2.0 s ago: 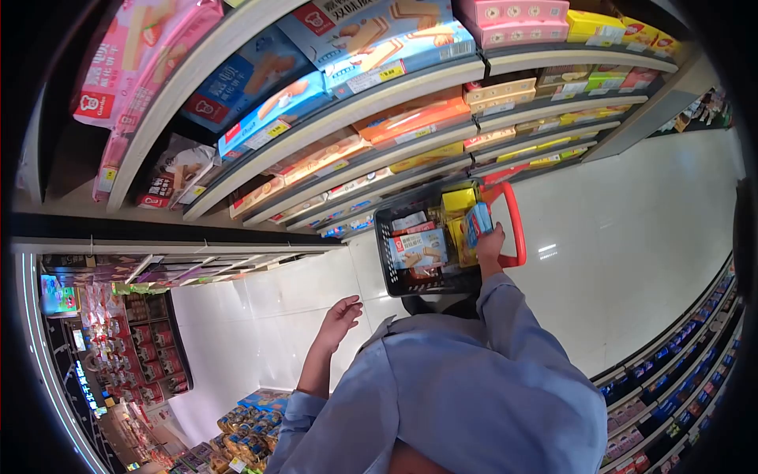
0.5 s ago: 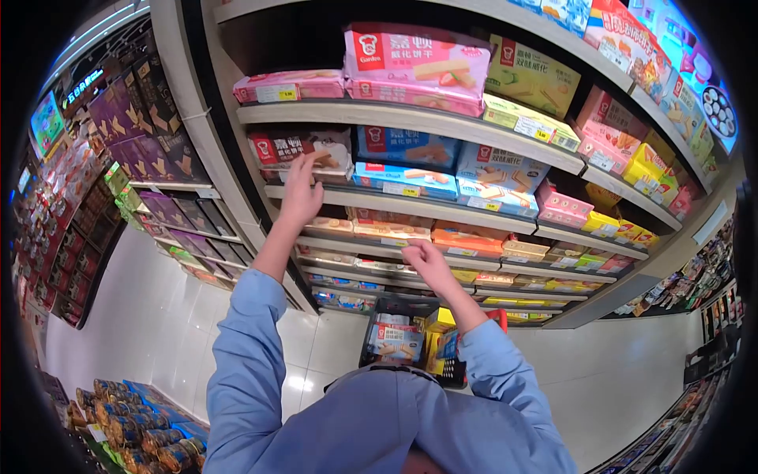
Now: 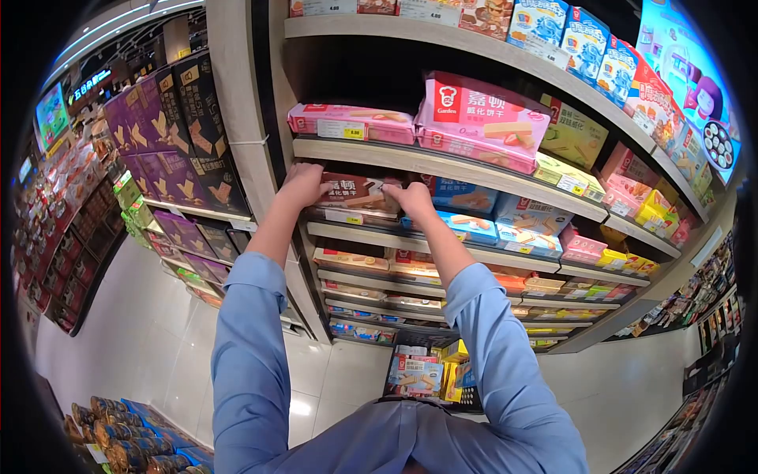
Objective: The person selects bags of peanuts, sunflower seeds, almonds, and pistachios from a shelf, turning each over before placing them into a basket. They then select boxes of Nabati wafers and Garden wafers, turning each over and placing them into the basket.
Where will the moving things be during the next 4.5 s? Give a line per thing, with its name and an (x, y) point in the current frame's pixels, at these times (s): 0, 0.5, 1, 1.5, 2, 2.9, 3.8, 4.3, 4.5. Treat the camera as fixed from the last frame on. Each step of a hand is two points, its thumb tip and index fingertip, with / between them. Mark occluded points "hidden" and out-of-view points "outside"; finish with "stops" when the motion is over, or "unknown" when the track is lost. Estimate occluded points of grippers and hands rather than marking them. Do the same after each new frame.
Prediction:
red-brown Garden chocolate wafer pack: (353, 191) (410, 318) (476, 356) (486, 349) (478, 328) (496, 341) (469, 323) (485, 352) (489, 335)
left hand: (329, 187)/(319, 175) (381, 282)/(388, 269) (440, 341)/(441, 338) (450, 339)/(454, 334) (475, 334)/(474, 317) (500, 370)/(512, 342) (472, 320)/(472, 310) (446, 319)/(461, 320) (448, 338)/(449, 323)
right hand: (384, 188)/(404, 198) (468, 291)/(462, 290) (533, 339)/(522, 335) (539, 335)/(527, 330) (498, 343)/(507, 323) (533, 351)/(520, 341) (542, 368)/(508, 343) (541, 350)/(525, 332) (541, 351)/(528, 329)

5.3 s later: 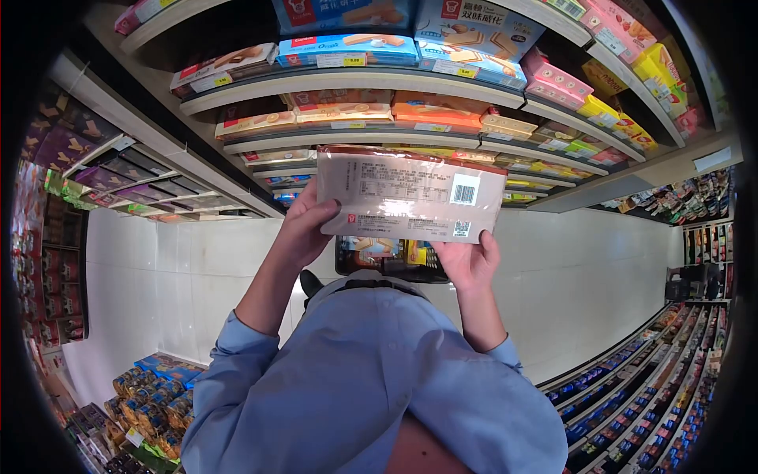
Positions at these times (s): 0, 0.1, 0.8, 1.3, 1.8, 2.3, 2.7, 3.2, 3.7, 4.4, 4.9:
red-brown Garden chocolate wafer pack: (410, 196) (408, 195) (392, 200) (360, 193) (391, 211) (394, 234) (412, 248) (420, 251) (424, 264) stops
small blue wafer box: (447, 223) (447, 223) (447, 223) (447, 223) (447, 223) (447, 223) (447, 223) (447, 223) (441, 227) (434, 232) (434, 232)
left hand: (333, 205)/(340, 170) (333, 206)/(340, 172) (315, 215)/(332, 184) (332, 211)/(328, 184) (388, 265)/(406, 225) (381, 234)/(386, 232) (381, 243)/(376, 241) (356, 252)/(355, 253) (361, 252)/(362, 253) (357, 219)/(355, 215) (294, 105)/(283, 101)
right hand: (490, 232)/(466, 193) (490, 231)/(465, 195) (475, 230)/(451, 195) (433, 207)/(416, 205) (415, 219)/(401, 213) (407, 234)/(397, 233) (421, 249)/(417, 247) (431, 242)/(431, 244) (435, 248)/(438, 240) (413, 251)/(414, 249) (374, 102)/(385, 95)

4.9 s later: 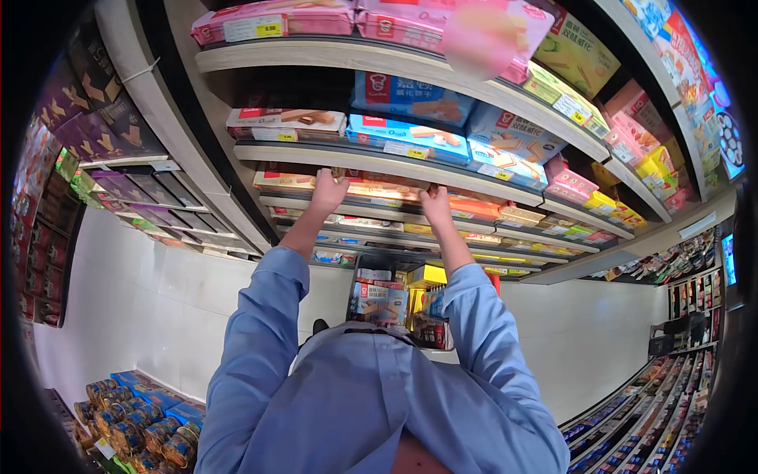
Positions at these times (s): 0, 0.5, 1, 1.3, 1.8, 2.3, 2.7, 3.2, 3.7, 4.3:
cream and orange Garden wafer pack: (383, 182) (385, 186) (375, 243) (398, 271) (438, 302) (450, 315) (446, 307) (481, 294) (486, 305) (479, 314)
left hand: (347, 178)/(335, 169) (348, 180)/(341, 175) (328, 233)/(326, 222) (347, 244)/(350, 239) (395, 292)/(396, 282) (415, 314)/(409, 293) (436, 311)/(425, 289) (489, 348)/(502, 310) (467, 300)/(466, 265) (453, 286)/(444, 264)
right hand: (419, 189)/(427, 182) (418, 195)/(428, 184) (421, 251)/(432, 234) (458, 287)/(471, 264) (505, 308)/(499, 286) (514, 318)/(507, 297) (501, 312)/(509, 292) (490, 330)/(487, 305) (524, 329)/(507, 299) (537, 328)/(504, 312)

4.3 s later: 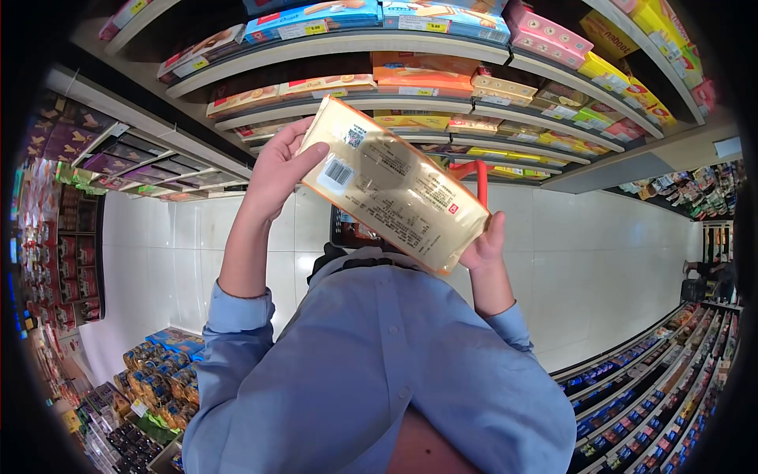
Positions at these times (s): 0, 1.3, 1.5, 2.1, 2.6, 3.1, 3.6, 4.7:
cream and orange Garden wafer pack: (394, 186) (409, 197) (402, 193) (405, 233) (412, 233) (407, 227) stops
left hand: (326, 144)/(326, 123) (379, 234)/(395, 222) (388, 225)/(405, 208) (364, 234)/(367, 213) (338, 250)/(337, 232) (337, 243)/(337, 224) (352, 152)/(350, 129) (384, 75)/(365, 62)
right hand: (504, 213)/(450, 189) (442, 185)/(417, 173) (425, 193)/(407, 185) (412, 230)/(413, 221) (403, 207)/(411, 212) (400, 220)/(405, 204) (422, 210)/(427, 204) (466, 67)/(471, 59)

